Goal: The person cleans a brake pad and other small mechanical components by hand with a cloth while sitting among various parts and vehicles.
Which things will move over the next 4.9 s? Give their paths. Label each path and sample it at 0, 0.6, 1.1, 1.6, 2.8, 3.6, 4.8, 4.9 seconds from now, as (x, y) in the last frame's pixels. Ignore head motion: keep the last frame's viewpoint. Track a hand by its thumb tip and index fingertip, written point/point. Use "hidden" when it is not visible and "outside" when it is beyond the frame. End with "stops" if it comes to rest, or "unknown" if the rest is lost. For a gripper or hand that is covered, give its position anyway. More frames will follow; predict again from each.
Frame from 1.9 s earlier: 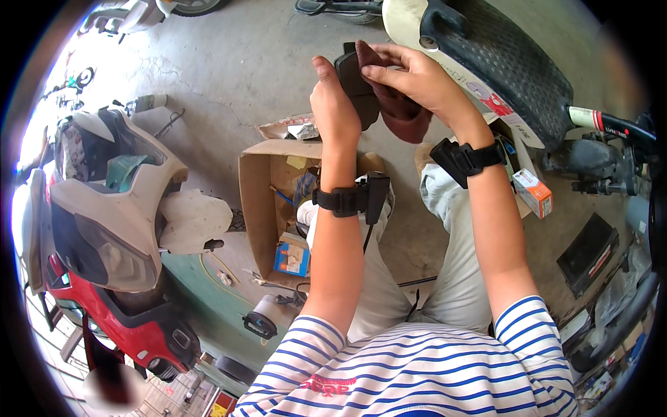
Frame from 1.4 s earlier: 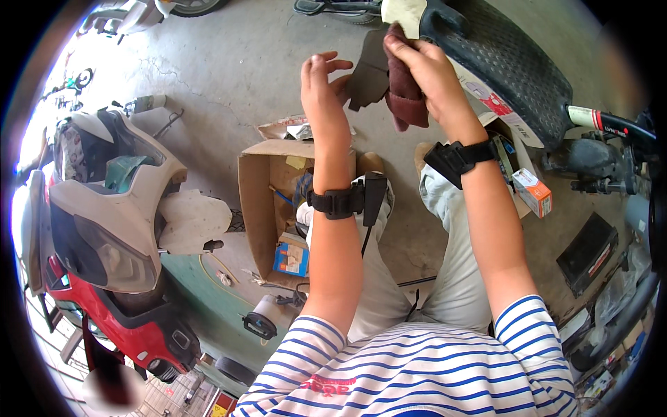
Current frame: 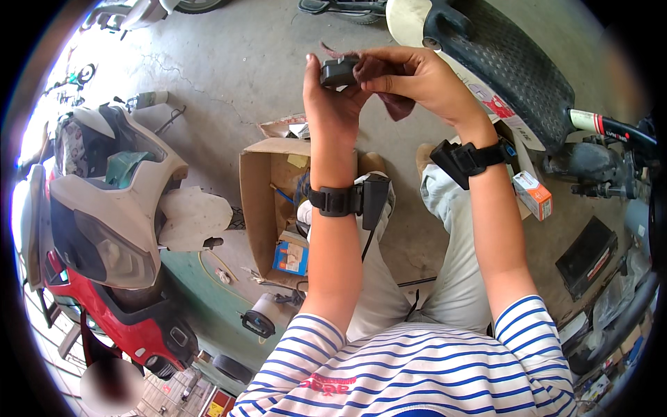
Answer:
black brake pad: (340, 72) (343, 95) (330, 107) (337, 94) (353, 96) (364, 99) (350, 91) (357, 97)
maroon cloth: (384, 85) (401, 73) (363, 95) (409, 111) (406, 116) (404, 111) (367, 92) (368, 91)
left hand: (309, 60)/(346, 53) (310, 63)/(354, 48) (299, 69)/(353, 51) (288, 68)/(344, 45) (299, 58)/(361, 42) (317, 51)/(379, 46) (328, 61)/(357, 71) (326, 62)/(372, 77)
right hand: (373, 80)/(358, 65) (396, 36)/(378, 30) (376, 83)/(363, 83) (366, 66)/(373, 75) (359, 86)/(369, 95) (375, 66)/(382, 97) (361, 102)/(352, 90) (359, 104)/(352, 96)

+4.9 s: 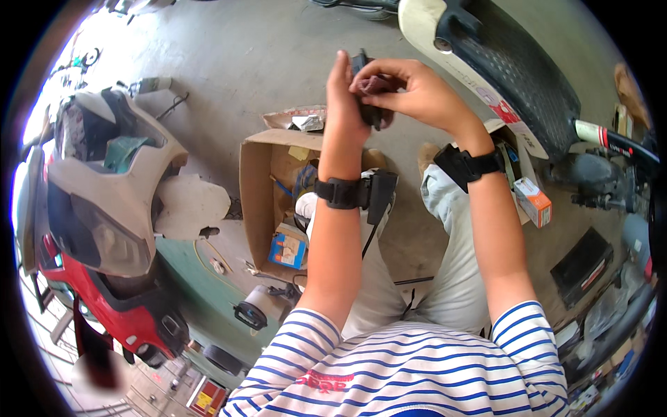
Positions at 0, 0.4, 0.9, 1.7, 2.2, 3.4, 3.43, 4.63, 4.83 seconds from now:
black brake pad: (366, 92) (400, 105) (367, 85) (336, 193) (330, 217) (313, 224) (313, 224) hidden hidden
maroon cloth: (379, 87) (413, 93) (423, 66) (461, 66) (545, 225) (509, 215) (512, 214) (457, 197) (464, 186)
left hand: (337, 54)/(383, 73) (369, 47)/(419, 74) (345, 57)/(362, 59) (332, 271)/(332, 271) (338, 235)/(327, 228) (333, 250)/(336, 246) (336, 249)/(339, 245) (314, 280)/(315, 273) (307, 284)/(308, 277)
right hand: (369, 99)/(362, 90) (401, 65)/(392, 53) (440, 23)/(436, 14) (517, 39)/(500, 25) (577, 201)/(573, 191) (527, 208)/(526, 201) (530, 209)/(529, 202) (476, 184)/(474, 184) (480, 180)/(478, 176)

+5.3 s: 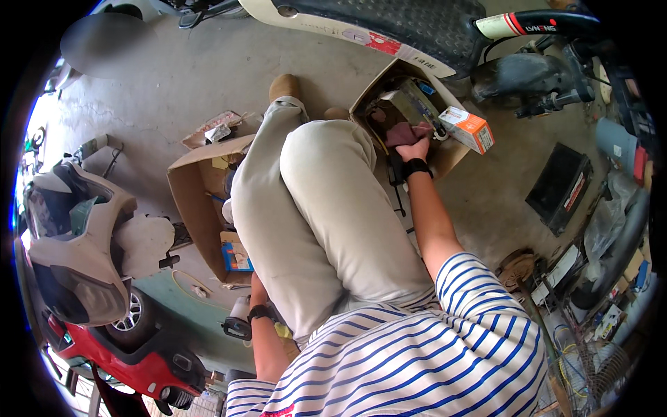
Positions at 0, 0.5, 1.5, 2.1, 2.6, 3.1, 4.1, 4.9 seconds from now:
maroon cloth: (404, 134) (437, 129) (469, 146) (644, 148) (212, 19) (302, 35) (366, 52) (374, 45)
small green cardboard parts box: (413, 106) (418, 111) (413, 139) (306, 194) (95, 104) outside outside outside
left hand: (269, 268)/(271, 261) (272, 262)/(274, 256) (185, 225)/(186, 203) (267, 174)/(163, 114) (157, 117)/(155, 87) (221, 45)/(225, 40) (286, 8)/(260, 13) (269, 2)/outside
right hand: (425, 127)/(422, 122) (450, 123)/(445, 115) (494, 124)/(489, 117) unknown

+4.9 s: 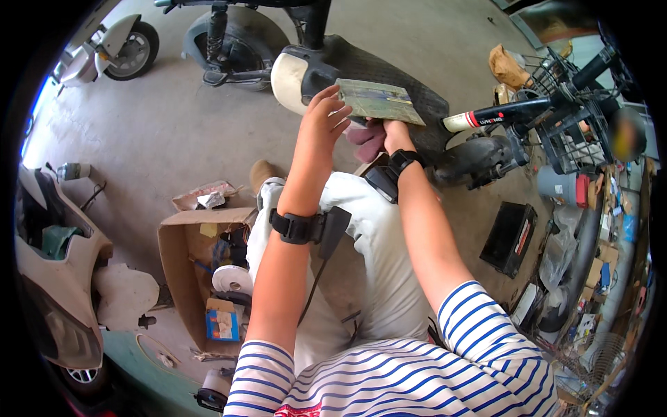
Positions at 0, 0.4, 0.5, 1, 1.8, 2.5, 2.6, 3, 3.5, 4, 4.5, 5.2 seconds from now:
maroon cloth: (367, 141) (360, 139) (358, 140) (358, 130) (367, 132) (362, 131) (361, 130) (368, 130) (316, 146) (342, 100) (282, 100) (322, 75)
small green cardboard parts box: (377, 104) (399, 98) (396, 98) (411, 87) (369, 63) stops
dark metal cylindrical sleeve: hidden hidden hidden hidden hidden hidden (371, 91) (378, 81) (301, 89) (296, 95) hidden hidden
left hand: (332, 102)/(337, 89) (338, 104)/(350, 94) (339, 106)/(350, 96) (337, 102)/(350, 96) (315, 106)/(325, 95) (300, 102)/(311, 92) (308, 101)/(319, 92) (313, 97)/(323, 89) (300, 85)/(294, 76) (303, 90)/(288, 83) (282, 99)/(296, 86) (310, 87)/(319, 87)
right hand: (382, 106)/(374, 107) (376, 100)/(366, 99) (373, 102)/(362, 101) (369, 95)/(375, 85) (364, 98)/(368, 78) (363, 95)/(374, 95) (368, 92)/(380, 94) (368, 87)/(380, 77) (311, 102)/(314, 82) (385, 71)/(373, 60) (300, 113)/(281, 97) (320, 82)/(321, 72)

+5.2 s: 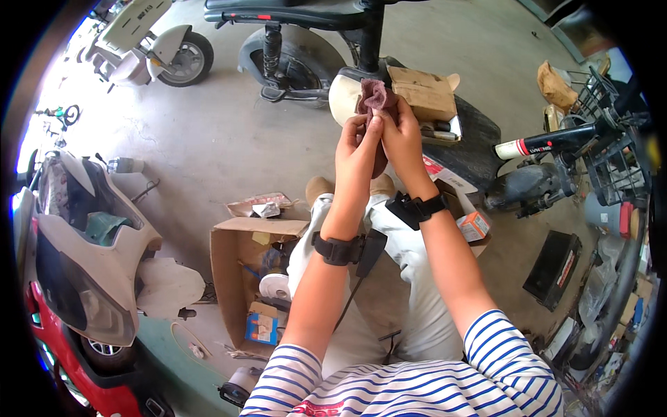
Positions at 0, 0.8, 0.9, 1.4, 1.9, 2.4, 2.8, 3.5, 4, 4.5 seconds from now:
maroon cloth: (376, 104) (420, 125) (422, 124) (396, 125) (398, 126) (396, 99) (390, 102) (380, 129) (369, 131) (377, 144)
dark metal cylindrical sleeve: hidden (392, 118) (395, 118) (389, 95) (390, 106) (395, 117) (391, 119) (357, 108) (337, 117) (352, 117)
left hand: (365, 117)/(373, 117) (402, 125)/(387, 102) (407, 127)/(388, 103) (386, 131)/(354, 93) (372, 129)/(342, 92) (402, 131)/(379, 106) (403, 131)/(376, 105) (340, 106)/(359, 102) (315, 114)/(352, 110) (329, 110)/(356, 115)
right hand: (374, 112)/(374, 101) (437, 101)/(417, 84) (438, 101)/(416, 84) (407, 101)/(383, 93) (407, 91)/(382, 100) (413, 96)/(389, 105) (411, 98)/(380, 103) (396, 100)/(372, 114) (365, 125)/(365, 114) (366, 123)/(364, 112)

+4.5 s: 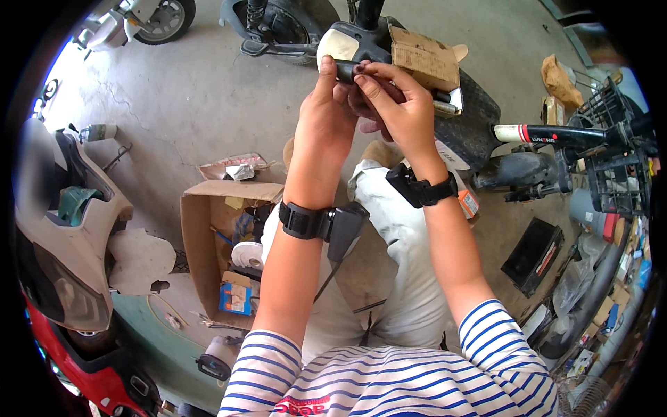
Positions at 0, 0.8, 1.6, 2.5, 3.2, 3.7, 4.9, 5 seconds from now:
maroon cloth: (375, 106) (375, 142) (377, 121) (374, 110) (374, 121) (387, 130) (392, 90) (387, 89)
dark metal cylindrical sleeve: (347, 72) (353, 63) (355, 64) (341, 62) (348, 64) (369, 61) (344, 67) (344, 68)
left hand: (320, 62)/(353, 71) (365, 63)/(348, 58) (349, 61)/(348, 57) (321, 56)/(339, 58) (363, 70)/(337, 48) (374, 74)/(319, 34) (323, 67)/(338, 63) (339, 69)/(337, 61)
right hand: (364, 81)/(363, 68) (375, 90)/(362, 85) (373, 82)/(359, 68) (422, 58)/(363, 52) (377, 79)/(364, 69) (398, 76)/(389, 84) (416, 60)/(399, 51) (409, 61)/(393, 49)

